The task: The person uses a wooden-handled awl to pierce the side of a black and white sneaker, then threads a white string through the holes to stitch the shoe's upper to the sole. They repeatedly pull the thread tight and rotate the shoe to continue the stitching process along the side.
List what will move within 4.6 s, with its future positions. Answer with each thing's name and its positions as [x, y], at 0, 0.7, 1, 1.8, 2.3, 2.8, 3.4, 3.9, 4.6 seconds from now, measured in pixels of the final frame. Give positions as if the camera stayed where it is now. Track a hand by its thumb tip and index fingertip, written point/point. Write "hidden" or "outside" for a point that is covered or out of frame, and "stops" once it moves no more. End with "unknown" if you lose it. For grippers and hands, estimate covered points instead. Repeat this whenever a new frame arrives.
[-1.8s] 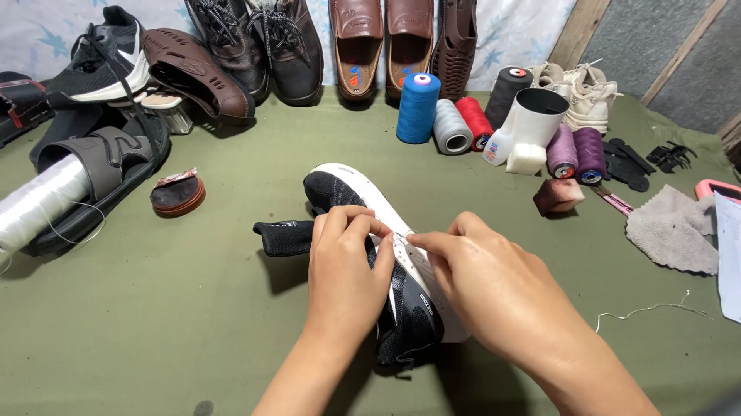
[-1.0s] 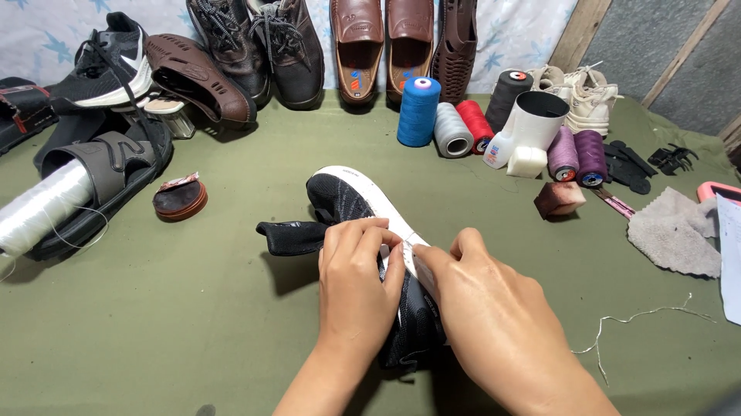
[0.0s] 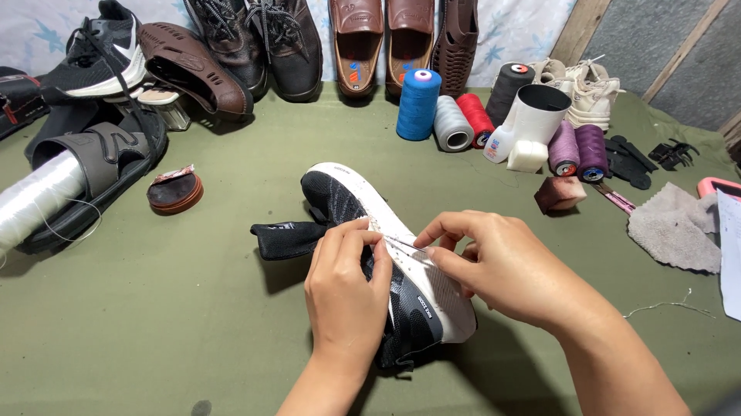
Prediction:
wooden-handled awl: [431, 253] [435, 262] [436, 262] [451, 263] [451, 263] [451, 264] [447, 264] [455, 282] [469, 281]
left hand: [376, 245]/[377, 244] [375, 244]/[377, 246] [376, 244]/[377, 246] [391, 247]/[390, 232] [382, 237]/[383, 237] [380, 234]/[380, 240] [374, 238]/[374, 242] [381, 244]/[377, 247] [380, 246]/[380, 247]
right hand: [431, 255]/[418, 260] [432, 264]/[416, 268] [434, 262]/[418, 268] [442, 248]/[421, 257] [441, 248]/[421, 258] [440, 251]/[421, 260] [448, 260]/[430, 261] [423, 295]/[433, 250] [430, 287]/[436, 262]

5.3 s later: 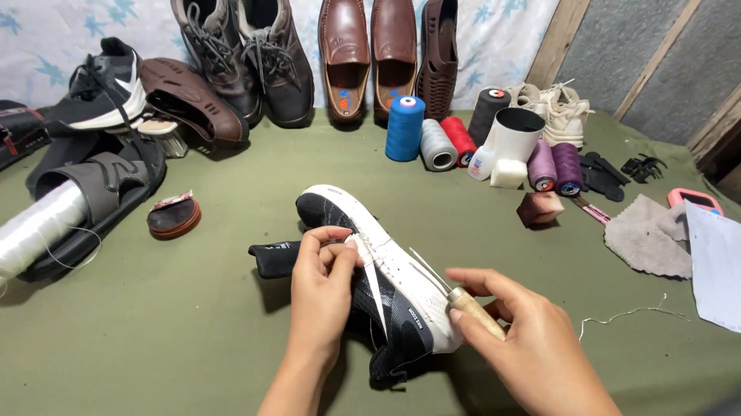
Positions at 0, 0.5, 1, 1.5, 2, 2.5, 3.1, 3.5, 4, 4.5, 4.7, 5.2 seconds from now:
wooden-handled awl: [465, 304] [457, 305] [457, 304] [457, 305] [451, 305] [446, 306] [442, 309] stops
white stitching thread: [365, 246] [383, 216] [391, 251] [393, 248] [395, 246] [393, 251] stops
left hand: [350, 245]/[348, 237] [369, 196]/[377, 183] [379, 262]/[368, 266] [384, 251]/[381, 253] [387, 244]/[390, 248] [382, 252]/[392, 253] [364, 241]/[371, 224] [378, 255]/[362, 250] [373, 262]/[369, 266] [376, 254]/[361, 258] [372, 253]/[368, 245] [373, 257]/[363, 238]
right hand: [460, 317]/[446, 281] [450, 317]/[437, 293] [446, 310]/[439, 291] [446, 312]/[438, 293] [441, 311]/[432, 294] [438, 309]/[431, 295] [434, 313]/[425, 296] [432, 315]/[420, 298] [433, 320]/[419, 302] [436, 310]/[429, 298] stops

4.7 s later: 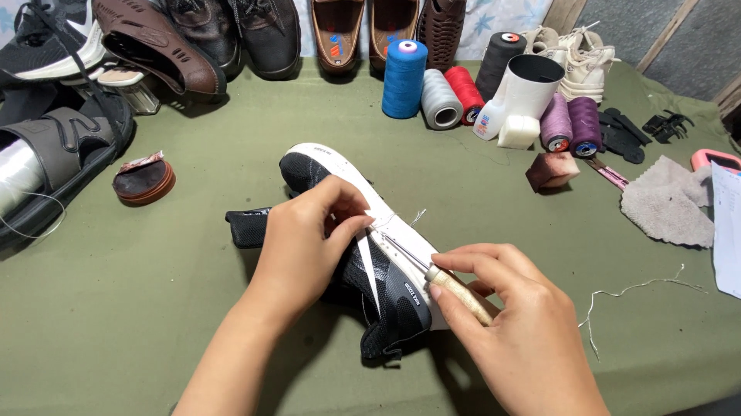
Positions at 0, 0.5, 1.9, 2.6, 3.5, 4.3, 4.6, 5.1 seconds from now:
wooden-handled awl: [447, 284] [444, 284] [424, 265] [431, 271] [438, 274] [445, 259] [463, 239] [452, 264]
white stitching thread: [387, 220] [385, 221] [369, 217] [388, 223] [394, 222] [386, 217] stops
left hand: [366, 220]/[362, 211] [367, 224]/[356, 204] [358, 219]/[354, 220] [383, 226]/[381, 226] [388, 227]/[384, 222] [373, 219]/[368, 223] stops
right hand: [438, 287]/[430, 271] [437, 287]/[428, 271] [416, 268]/[412, 244] [421, 269]/[417, 246] [431, 272]/[427, 249] [432, 266]/[429, 247] [445, 243]/[436, 234] [443, 262]/[429, 254]

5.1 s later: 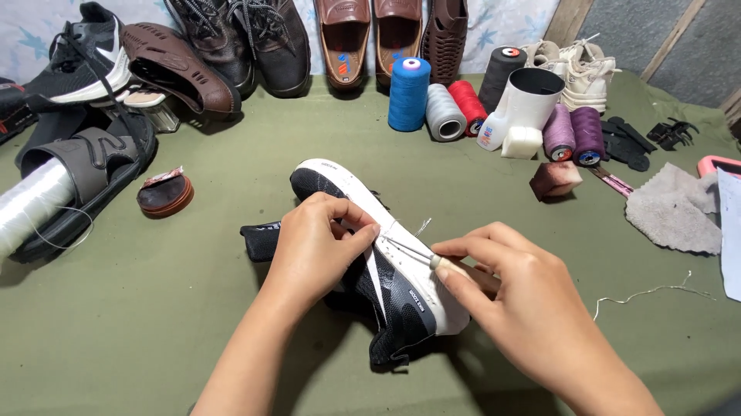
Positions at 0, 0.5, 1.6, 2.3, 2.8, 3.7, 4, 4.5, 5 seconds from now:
black and white sneaker: [375, 257] [374, 256] [373, 258] [376, 259] [369, 258] [359, 255] stops
wooden-handled awl: [453, 270] [450, 263] [449, 255] [548, 238] [541, 259] stops
white stitching thread: [389, 228] [387, 228] [380, 231] [383, 301] [384, 322] [402, 320] [404, 332] [407, 326] [408, 332]
left hand: [374, 231]/[374, 231] [374, 230]/[373, 230] [365, 235]/[366, 240] [361, 222]/[366, 215] [337, 288]/[332, 279] [375, 277]/[370, 254] [377, 281]/[370, 264] [371, 291]/[379, 292] [368, 313]/[368, 332]
right hand: [444, 268]/[431, 261] [439, 265]/[429, 256] [435, 257]/[419, 252] [545, 237]/[539, 224] [405, 262]/[418, 255] [412, 256]/[418, 255] [414, 269]/[406, 253] [418, 254]/[410, 244] [406, 261]/[393, 248]

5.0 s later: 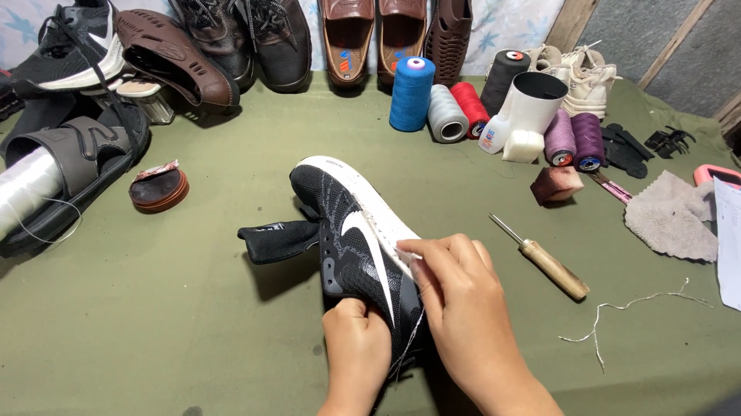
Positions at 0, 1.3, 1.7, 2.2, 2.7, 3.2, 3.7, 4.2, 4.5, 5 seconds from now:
black and white sneaker: [364, 259] [358, 270] [361, 274] [354, 272] [410, 217] [402, 229] [405, 230] [377, 258] [370, 257] [363, 253]
wooden-handled awl: [544, 261] [544, 261] [544, 261] [544, 261] [544, 261] [544, 261] [542, 259] [569, 248] [487, 283] [472, 304]
white stitching thread: [412, 335] [410, 357] [341, 333] [362, 323] [411, 298] [371, 319] [333, 332] stops
left hand: [369, 315]/[369, 334] [375, 330]/[379, 336] [339, 343]/[353, 326] [350, 346]/[338, 315] [409, 235]/[408, 211] [376, 245]/[382, 224] [386, 245]/[391, 236] [353, 271]/[365, 258] [341, 262]/[356, 252] [333, 259]/[350, 246]
right hand: [414, 263]/[400, 249] [426, 276]/[407, 264] [421, 273]/[403, 259] [417, 274]/[402, 256] [440, 248]/[442, 227] outside [541, 286]/[554, 260] [583, 270]/[579, 250] [508, 297]/[484, 277] [494, 315]/[472, 301]

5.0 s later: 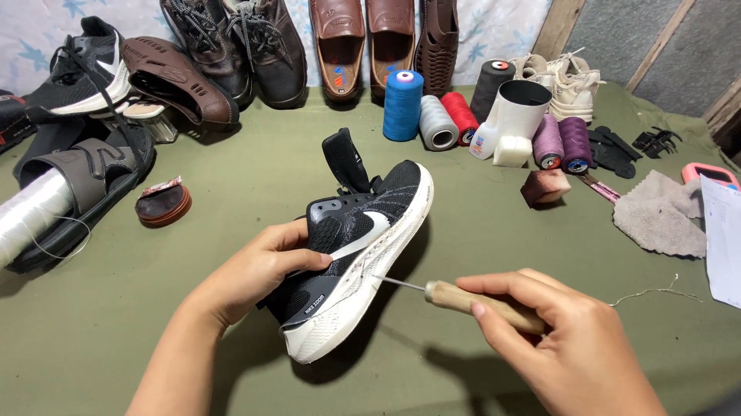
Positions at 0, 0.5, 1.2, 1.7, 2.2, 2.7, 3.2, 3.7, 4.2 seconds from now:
black and white sneaker: [354, 254] [357, 256] [358, 256] [356, 256] [356, 257] [355, 256] [354, 256] [356, 253] [374, 245]
wooden-handled awl: [461, 300] [462, 297] [451, 298] [448, 298] [442, 295] [433, 292] [428, 295] [421, 301] [462, 311]
left hand: [327, 262]/[344, 249] [329, 263]/[344, 253] [330, 265]/[343, 256] [327, 265]/[337, 260] [328, 266]/[339, 259] [329, 267]/[344, 256] [328, 266]/[341, 258] [364, 282]/[324, 285] [388, 299]/[360, 311]
right hand: [481, 309]/[461, 297] [480, 309]/[462, 292] [466, 311]/[448, 292] [464, 313]/[446, 289] [461, 312]/[438, 293] [460, 309]/[427, 290] [452, 315]/[421, 294] [435, 322]/[424, 296] [477, 321]/[458, 302]

